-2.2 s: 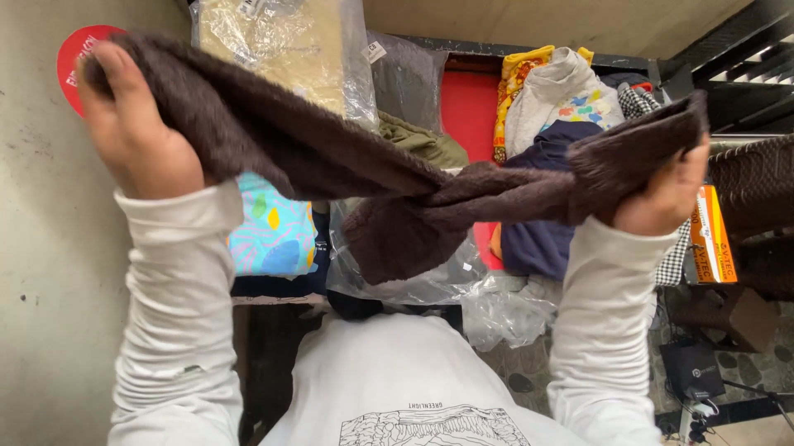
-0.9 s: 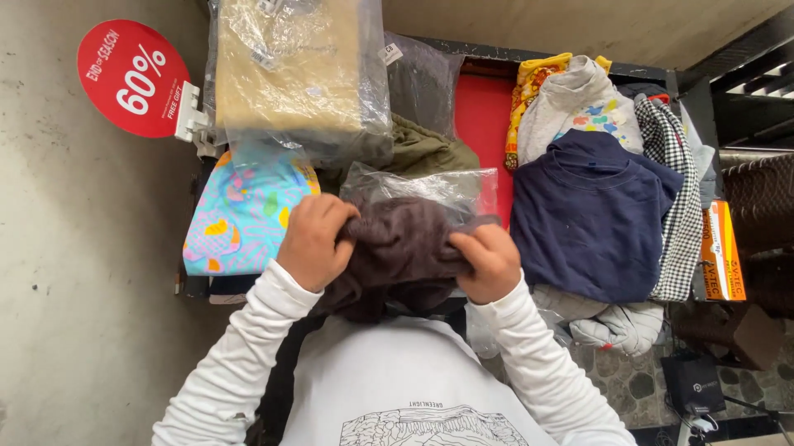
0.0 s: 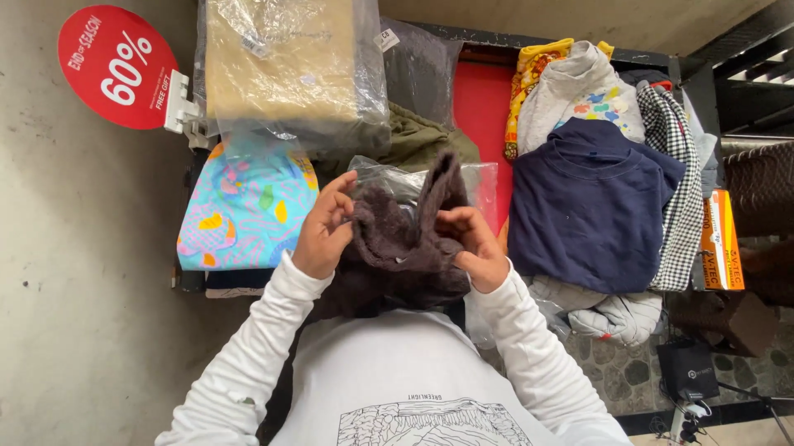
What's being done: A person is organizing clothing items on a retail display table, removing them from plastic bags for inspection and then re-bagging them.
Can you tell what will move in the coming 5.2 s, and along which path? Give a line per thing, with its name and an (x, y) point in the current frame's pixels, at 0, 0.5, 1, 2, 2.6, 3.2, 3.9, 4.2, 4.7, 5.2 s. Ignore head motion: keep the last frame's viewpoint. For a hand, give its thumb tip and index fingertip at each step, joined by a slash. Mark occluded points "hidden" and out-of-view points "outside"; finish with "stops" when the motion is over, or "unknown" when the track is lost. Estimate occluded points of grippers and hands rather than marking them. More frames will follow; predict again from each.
brown fuzzy garment: (403, 248) (401, 265) (403, 219) (406, 227) (344, 294) (344, 294) (374, 227) (387, 214) (416, 200) (411, 196)
clear plastic bag: (416, 188) (416, 188) (440, 185) (553, 170) (428, 158) (385, 186) (294, 82) (296, 90) stops
left hand: (350, 226)/(347, 219) (398, 259)/(400, 236) (325, 150)/(321, 149) (421, 212)/(406, 156) (357, 130)/(366, 139) (329, 196)/(292, 143) (231, 63)/(198, 24) (425, 232)/(416, 207) (371, 230)/(394, 196) (369, 227)/(370, 229)
right hand: (453, 261)/(450, 216) (408, 256)/(409, 234) (486, 180)/(487, 172) (645, 117)/(638, 126) (528, 138)/(533, 123) (479, 171)/(499, 169) (403, 142)/(425, 106) (422, 134)/(439, 128) (441, 265)/(454, 251) (476, 222)/(463, 197)

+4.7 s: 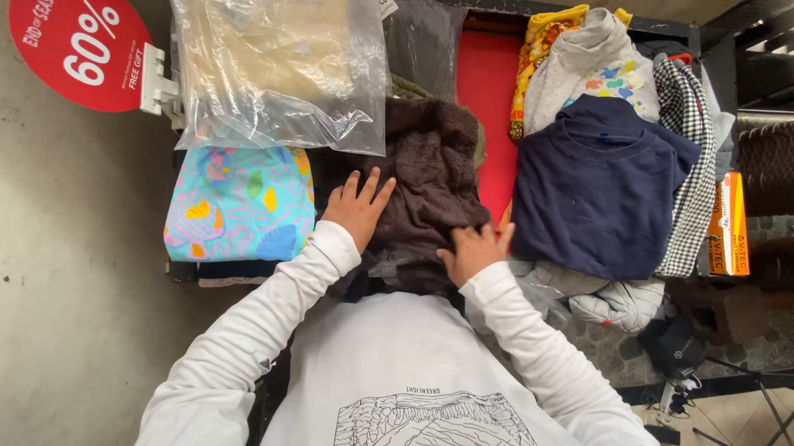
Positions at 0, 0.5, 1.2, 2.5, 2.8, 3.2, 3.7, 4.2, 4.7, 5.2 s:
brown fuzzy garment: (416, 192) (412, 194) (428, 182) stops
clear plastic bag: (397, 266) (397, 266) (400, 252) (416, 202) (410, 202) (411, 206) (407, 221) (423, 210) (413, 210) (409, 211)
black velvet garment: hidden (408, 252) (400, 247) (413, 200) (408, 200) (408, 204) (403, 217) (422, 195) (410, 194) (409, 196)
left hand: (369, 218)/(392, 183) (366, 215)/(368, 218) (379, 234)/(390, 219) (400, 175)/(404, 151) (393, 184)/(394, 148) (391, 178)/(398, 160) (412, 179)/(406, 160) (418, 153)/(414, 136) (411, 290)/(410, 266) (402, 239)/(401, 235)
right hand: (442, 254)/(455, 238) (478, 208)/(464, 182) (419, 244)/(413, 236) (405, 170)/(406, 157) (412, 175)/(419, 166) (414, 180)/(420, 180) (406, 202)/(417, 206) (423, 295)/(423, 286) (425, 293)/(415, 277) (417, 300)/(403, 286)

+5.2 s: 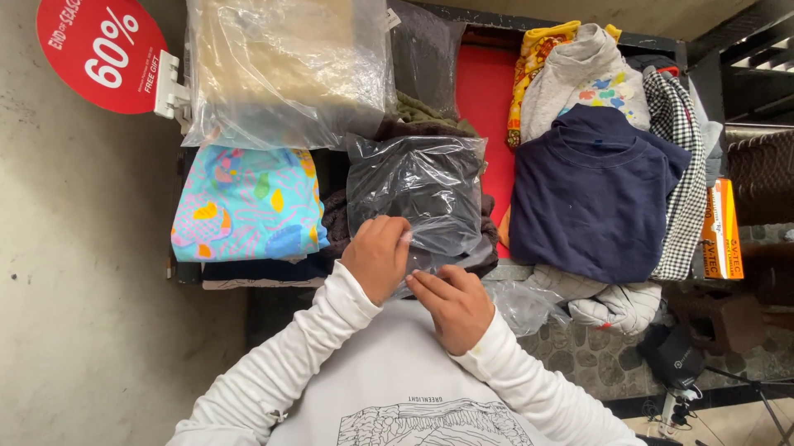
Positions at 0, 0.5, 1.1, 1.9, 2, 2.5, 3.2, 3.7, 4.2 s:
clear plastic bag: (416, 204) (416, 201) (425, 227) (449, 201) (447, 204) (367, 193) (302, 55) (289, 51) (289, 51)
black velvet garment: (416, 192) (416, 191) (416, 208) (435, 194) (423, 199) (405, 187) (437, 167) (440, 177) (445, 192)
left hand: (407, 235)/(406, 232) (425, 261)/(422, 255) (330, 205)/(354, 157) (343, 92)/(339, 99) (365, 116)/(336, 32) (357, 123)/(354, 145) (251, 13)/outside (400, 204)/(382, 157) (427, 220)/(432, 218)
right hand: (422, 294)/(408, 281) (415, 241)/(422, 210) (428, 223)/(426, 190) (447, 212)/(438, 184) (446, 211)/(436, 184) (472, 203)/(469, 153) (459, 184)/(472, 158) (478, 187)/(480, 172) (476, 193)/(477, 128)

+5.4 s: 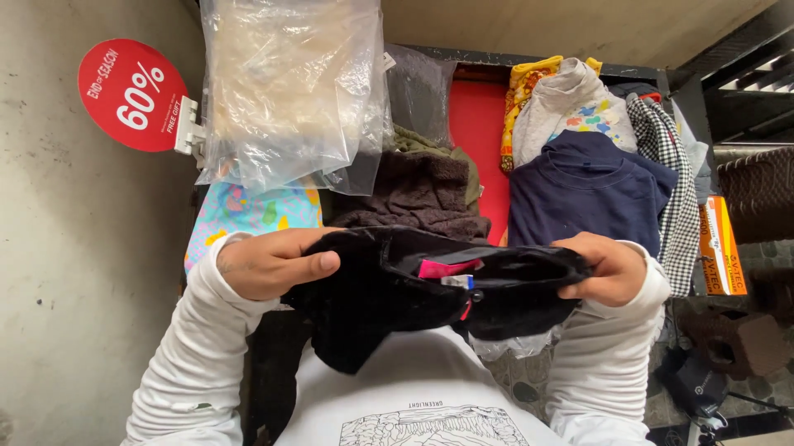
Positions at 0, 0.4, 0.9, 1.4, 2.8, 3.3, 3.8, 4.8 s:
black velvet garment: (428, 285) (408, 232) (409, 247) (400, 226) (403, 231) (409, 228) (411, 228) (381, 218)
clear plastic bag with white label: (401, 267) (401, 267) (401, 267) (401, 267) (401, 267) (401, 267) (401, 267) (384, 273)
left hand: (344, 230)/(353, 239) (357, 196)/(351, 176) (359, 207)/(360, 194) (340, 175)/(355, 155) (363, 187)/(356, 168) (385, 267)/(380, 228) (382, 247)/(393, 209) (362, 262)/(383, 233)
right hand: (559, 291)/(555, 286) (474, 202)/(477, 187) (483, 215)/(480, 210) (424, 215)/(428, 186) (421, 255)/(419, 211) (412, 267)/(420, 216) (418, 244)/(427, 199) (436, 249)/(422, 245)

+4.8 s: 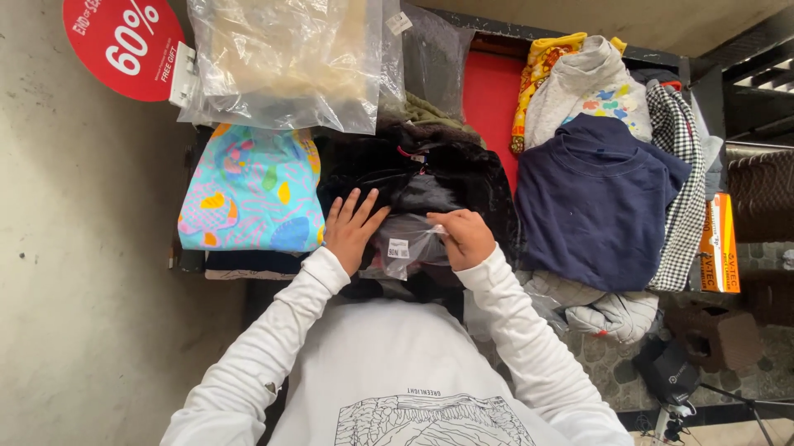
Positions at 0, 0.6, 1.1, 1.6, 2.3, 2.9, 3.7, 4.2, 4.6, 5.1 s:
clear plastic bag with white label: (412, 245) (460, 247) (429, 206) (429, 202) (423, 200) (429, 221) (268, 112) (423, 199) (441, 216) (413, 172)
brown corduroy garment: (419, 245) (449, 236) (433, 185) (431, 186) (425, 187) (428, 223) (451, 190) stops
left hand: (363, 235)/(387, 207) (421, 258)/(414, 233) (414, 179)/(404, 120) (402, 230)/(400, 225) (381, 216)/(383, 198) (394, 190)/(378, 212) (214, 164)/(202, 102) (203, 295)/(340, 233) (361, 312)/(344, 182) (355, 180)/(334, 152)
right hand: (442, 227)/(429, 221) (488, 166)/(476, 167) (448, 197)/(459, 181) (406, 267)/(397, 262) (411, 232)/(410, 204) (459, 201)/(456, 192) (444, 204)/(454, 198) (494, 209)/(482, 153) (450, 207)/(465, 181) (475, 175)/(477, 166)

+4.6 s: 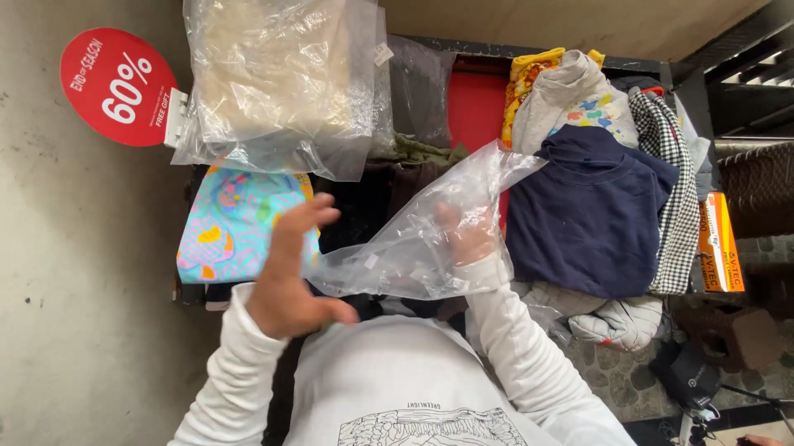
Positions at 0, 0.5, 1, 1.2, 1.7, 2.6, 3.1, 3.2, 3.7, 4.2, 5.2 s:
clear plastic bag with white label: (434, 235) (400, 196) (386, 192) (388, 185) (397, 193) (384, 188) (281, 68) (278, 66) (287, 72) (287, 89) (287, 89)
brown corduroy garment: (424, 198) (424, 198) (424, 198) (424, 198) (424, 198) (424, 198) (424, 198) (424, 198) (424, 198) (424, 198) (507, 261)
left hand: (353, 339)/(331, 212) (345, 207)/(325, 180) (345, 219)/(312, 171) (329, 200)/(273, 158) (339, 233)/(313, 172) (305, 198)/(324, 163) (178, 56)/outside (185, 54)/(161, 16) (297, 103)/(268, 67) (397, 230)/(396, 218) (416, 274)/(415, 253)
right hand: (443, 226)/(457, 199) (463, 194)/(465, 185) (448, 205)/(485, 176) (476, 191)/(507, 168) (458, 215)/(460, 213) (481, 194)/(487, 169) (364, 94)/(382, 52) (353, 88)/(376, 50) (327, 142)/(332, 106) (434, 214)/(481, 188) (546, 245)/(545, 241)

